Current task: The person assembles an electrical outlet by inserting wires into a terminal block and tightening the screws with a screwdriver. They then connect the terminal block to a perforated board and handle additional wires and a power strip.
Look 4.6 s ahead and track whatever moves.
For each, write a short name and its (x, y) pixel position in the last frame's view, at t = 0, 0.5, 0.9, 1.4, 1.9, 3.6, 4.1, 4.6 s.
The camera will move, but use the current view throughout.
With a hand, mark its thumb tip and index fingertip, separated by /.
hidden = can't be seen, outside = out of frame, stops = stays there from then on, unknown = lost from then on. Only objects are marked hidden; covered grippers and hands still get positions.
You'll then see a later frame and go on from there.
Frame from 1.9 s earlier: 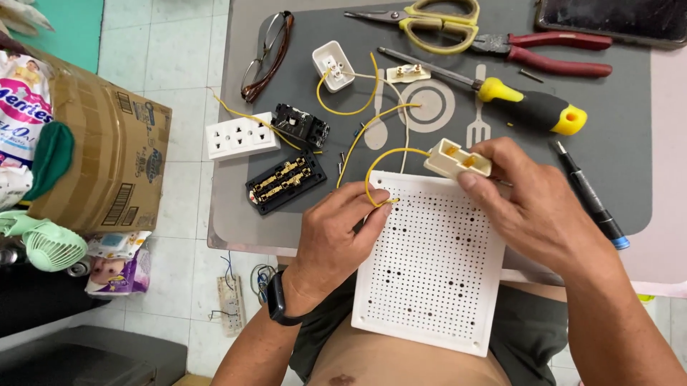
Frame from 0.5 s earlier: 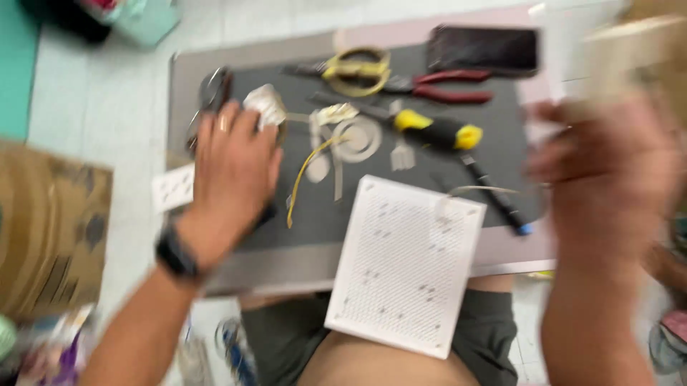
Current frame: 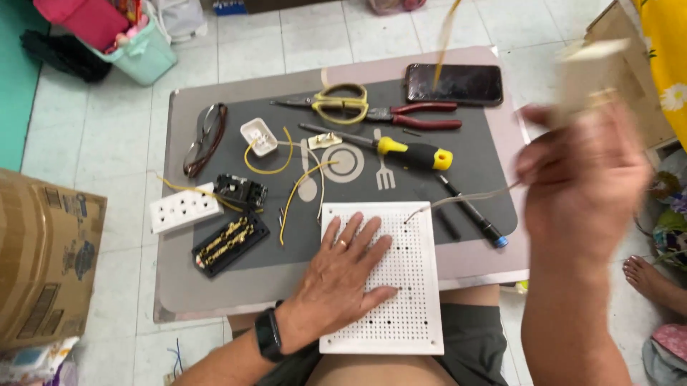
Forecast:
white perforated board: (381, 279) (372, 253) stops
cream terminal block with attached wires: (588, 75) (566, 186) (340, 258) (322, 283) (318, 319) (313, 256) (321, 251) (319, 183)
left hand: (394, 292)/(391, 238) (373, 250)/(358, 223) (355, 262)/(356, 239) (340, 311)/(347, 275) (325, 344)/(327, 292) (310, 263)/(309, 245) (321, 264)/(319, 232) (318, 197)/(314, 173)
right hand: (578, 119)/(574, 98) (578, 204)/(556, 192) (359, 295)/(366, 276) (374, 250)/(369, 236) (425, 260)/(416, 250) (459, 316)/(460, 333) (396, 216)/(409, 180) (404, 183)/(402, 188)

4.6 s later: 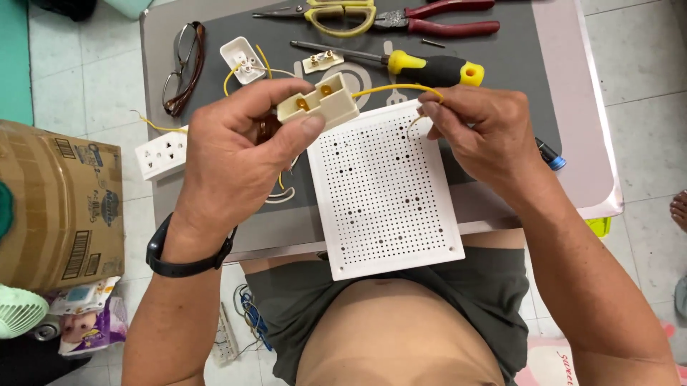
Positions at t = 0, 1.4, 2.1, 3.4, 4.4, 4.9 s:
white perforated board: (384, 191) (384, 191) (384, 191) (375, 232) (376, 220) (372, 221)
cream terminal block with attached wires: (317, 104) (287, 131) (297, 139) (328, 255) (254, 213) (278, 192)
left hand: (316, 122)/(311, 92) (293, 152)/(281, 113) (301, 158)/(289, 120) (323, 268)/(313, 256) (260, 225)/(251, 214) (280, 212)/(277, 182)
right hand: (426, 104)/(422, 111) (422, 131)/(417, 127) (431, 132)/(419, 125) (415, 176)/(408, 147) (409, 184)/(396, 156) (411, 169)/(398, 155)

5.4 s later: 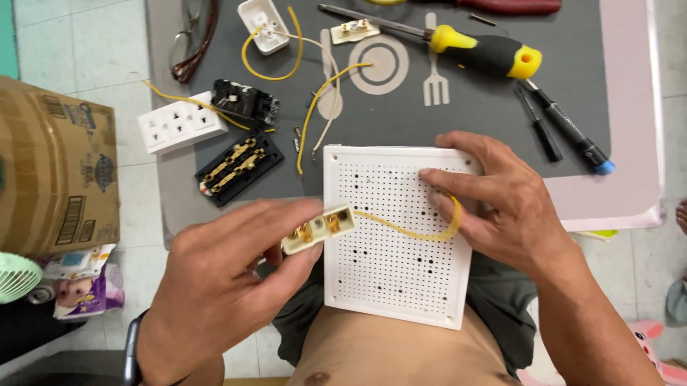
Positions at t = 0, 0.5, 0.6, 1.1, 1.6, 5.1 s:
white perforated board: (399, 236) (406, 239) (407, 238) (401, 238) (398, 239) (401, 146)
cream terminal block with attached wires: (319, 227) (324, 218) (329, 218) (322, 220) (402, 198) (377, 80)
left hand: (316, 237)/(322, 210) (312, 234)/(321, 205) (316, 235)/(327, 207) (321, 228)/(322, 205) (390, 213)/(396, 185) (253, 342)/(248, 330)
right hand: (434, 198)/(424, 172) (442, 176)/(434, 156) (441, 183)/(435, 159) (437, 196)/(436, 184) (464, 175)/(466, 141) (430, 78)/(434, 54)

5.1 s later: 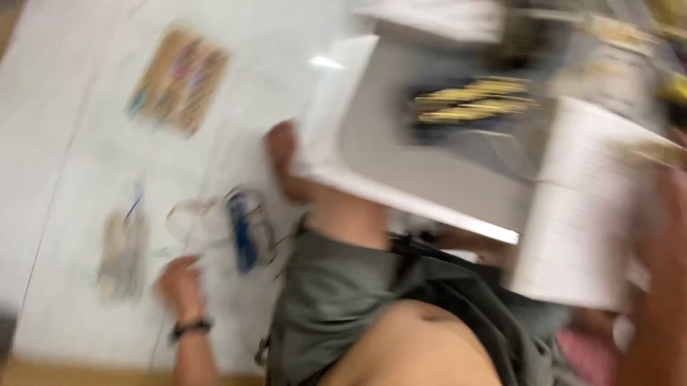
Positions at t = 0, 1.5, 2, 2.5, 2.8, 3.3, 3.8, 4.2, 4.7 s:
white perforated board: (585, 204) (614, 208) stops
blue wire: (245, 231) outside (564, 298) (667, 307) (679, 233) (660, 255) (632, 273) (601, 274) (603, 275)
loose yellow wire: (479, 52) (479, 52) (479, 52) (479, 52) (479, 52) (517, 35) (531, 21) outside outside
left hand: (197, 274)/(196, 258) outside (659, 301)/(645, 313) (611, 163)/(604, 156) (534, 136)/(503, 153) (538, 127)/(523, 156) (548, 126)/(547, 147) (550, 111)/(530, 143) (596, 176)/(621, 149)

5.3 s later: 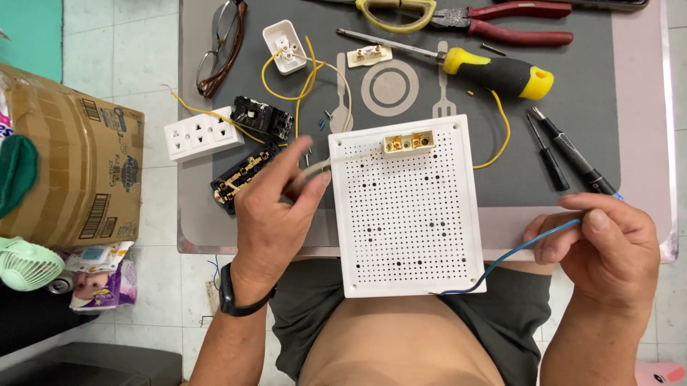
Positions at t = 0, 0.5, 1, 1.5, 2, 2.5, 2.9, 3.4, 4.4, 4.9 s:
blue wire: (515, 250) (516, 247) (519, 247) (515, 208) (527, 218) (507, 225) (509, 222) (511, 238) (494, 223) (501, 234)
loose yellow wire: (220, 116) (220, 116) (220, 116) (220, 116) (233, 124) (229, 144) (155, 124) (232, 164) (240, 119) (280, 130)
left hand: (323, 176)/(309, 145) (316, 167)/(335, 167) (329, 193)/(328, 171) (330, 216)/(314, 203) (201, 134)/(211, 110) (196, 135)/(196, 143) (126, 130)/(135, 119) (206, 166)/(206, 140) (199, 144)/(204, 118) (239, 150)/(247, 137)
right hand: (593, 216)/(566, 198) (590, 220)/(563, 200) (594, 220)/(569, 197) (612, 199)/(608, 164) (618, 202)/(617, 164) (600, 215)/(606, 175) (606, 214)/(609, 173) (600, 214)/(595, 182) (583, 199)/(574, 192) (590, 220)/(589, 183)

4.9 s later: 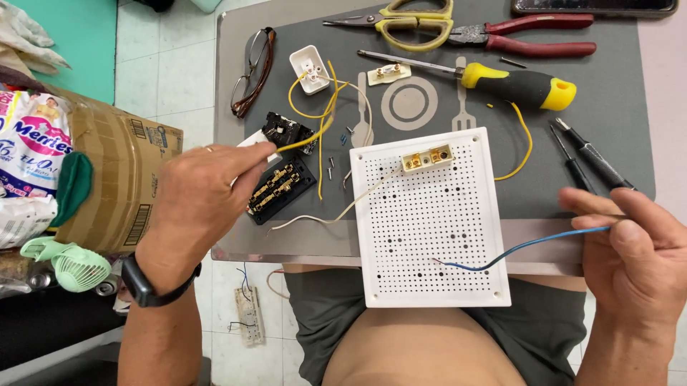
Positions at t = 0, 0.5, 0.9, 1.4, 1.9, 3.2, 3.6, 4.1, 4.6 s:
blue wire: (526, 243) (524, 243) (523, 243) (526, 242) (523, 244) (520, 219) stops
loose yellow wire: (303, 142) (294, 129) (299, 156) (308, 171) (310, 161) (309, 148) stops
left hand: (265, 161)/(272, 149) (248, 147)/(258, 136) (251, 149)/(262, 144) (275, 167)/(278, 164) (273, 163)/(277, 159) (280, 158)/(286, 152) (284, 159)/(291, 148) (285, 161)/(291, 156) (278, 156)/(284, 149)
right hand: (623, 229)/(621, 190) (625, 226)/(622, 188) (623, 223)/(616, 188) (620, 223)/(612, 191) (620, 225)/(609, 192) (615, 214)/(614, 193) stops

